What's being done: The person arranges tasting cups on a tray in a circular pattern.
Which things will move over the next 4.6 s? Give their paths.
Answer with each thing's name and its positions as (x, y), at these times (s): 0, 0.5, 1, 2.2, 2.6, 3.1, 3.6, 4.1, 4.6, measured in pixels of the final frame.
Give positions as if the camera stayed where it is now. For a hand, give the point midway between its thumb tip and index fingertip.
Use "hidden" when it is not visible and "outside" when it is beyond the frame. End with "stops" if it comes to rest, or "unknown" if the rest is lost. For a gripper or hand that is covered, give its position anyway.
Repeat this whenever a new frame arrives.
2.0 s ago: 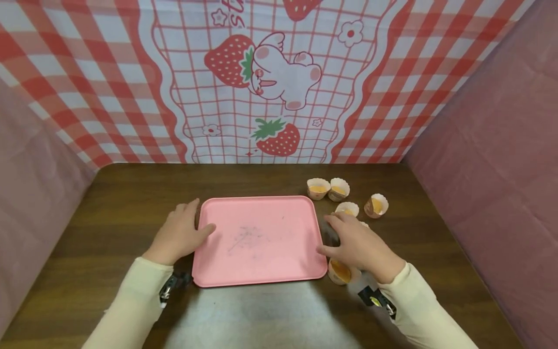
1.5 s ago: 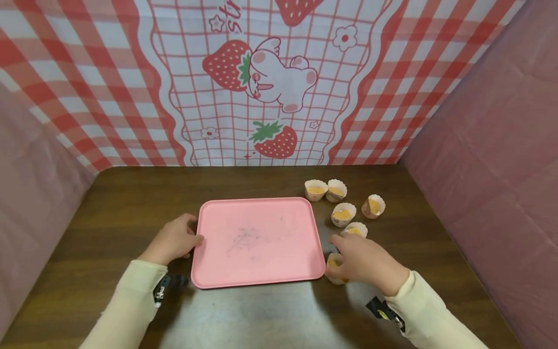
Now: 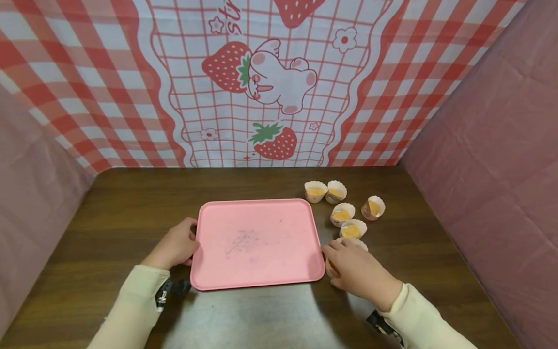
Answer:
paper tasting cup with orange filling: (334, 266) (334, 259) (331, 254) (328, 257) (329, 255) (330, 253) (330, 252) (313, 242) (262, 225)
right hand: (335, 266) (342, 257) (338, 257) (331, 260) (328, 252) (328, 251) (328, 248) (310, 238) (261, 223)

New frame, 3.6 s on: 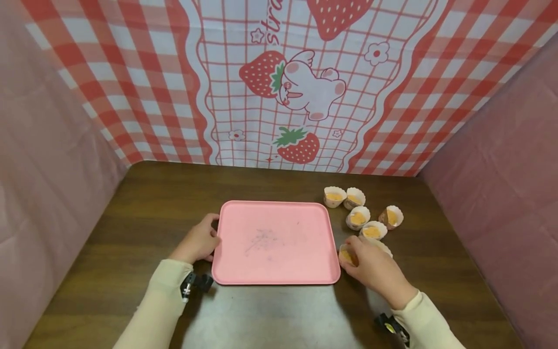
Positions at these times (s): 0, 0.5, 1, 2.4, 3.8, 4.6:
paper tasting cup with orange filling: (348, 256) (333, 244) (284, 225) (247, 222) stops
right hand: (347, 252) (330, 241) (284, 223) (276, 221) (381, 250) (377, 252)

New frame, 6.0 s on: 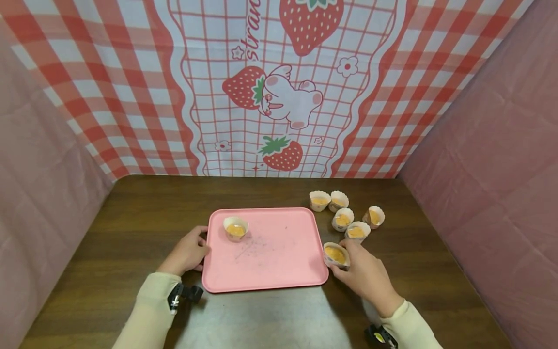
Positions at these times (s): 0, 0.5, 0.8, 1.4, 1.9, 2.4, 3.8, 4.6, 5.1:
paper tasting cup with orange filling: (336, 256) (280, 257) (244, 255) (236, 250) stops
paper tasting cup with orange filling: (357, 232) (357, 232) (357, 232) (357, 232) (357, 232) (357, 232) (355, 231) (336, 233) (281, 220)
right hand: (338, 255) (286, 257) (249, 253) (242, 251) (309, 231) (347, 215) (355, 227) (335, 230) (281, 218)

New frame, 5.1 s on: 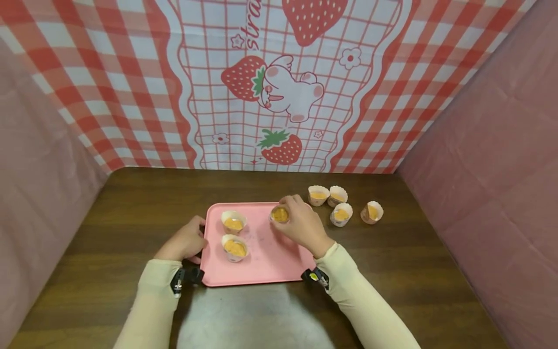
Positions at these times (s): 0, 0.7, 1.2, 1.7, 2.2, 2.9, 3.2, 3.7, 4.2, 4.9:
paper tasting cup with orange filling: (280, 215) (255, 211) stops
paper tasting cup with orange filling: (341, 214) (341, 214) (341, 214) (341, 214) (341, 210) (340, 213) (340, 214) (329, 207) (327, 206) (321, 207)
right hand: (279, 213) (266, 201) (327, 198) (329, 201) (337, 202) (344, 210) (344, 211) (331, 202) (329, 200) (322, 203)

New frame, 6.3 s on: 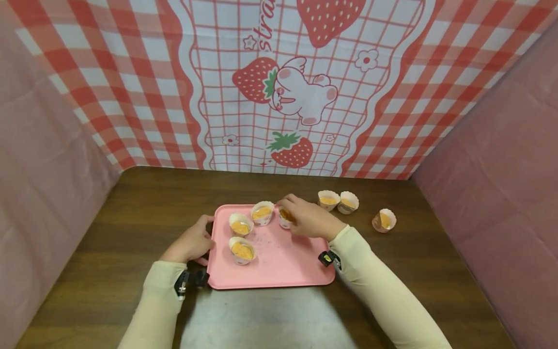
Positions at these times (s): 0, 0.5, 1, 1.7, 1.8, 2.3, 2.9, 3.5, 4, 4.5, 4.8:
right hand: (285, 215) (285, 210) (307, 206) (319, 208) (318, 209) (315, 212) (317, 213) (380, 213) stops

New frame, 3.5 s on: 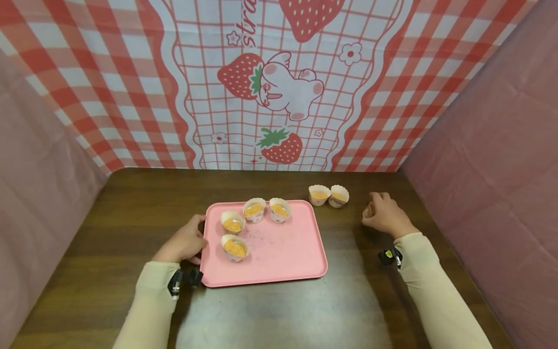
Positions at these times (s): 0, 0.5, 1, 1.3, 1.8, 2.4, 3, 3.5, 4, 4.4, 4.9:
brown paper tasting cup with orange filling: (371, 211) (371, 209) (371, 209) (370, 209) (370, 208) (335, 209) (309, 220) (300, 225) (291, 227) stops
right hand: (370, 206) (371, 208) (371, 209) (371, 209) (370, 207) (337, 207) (311, 217) (302, 223) (294, 225) (292, 225) (296, 221)

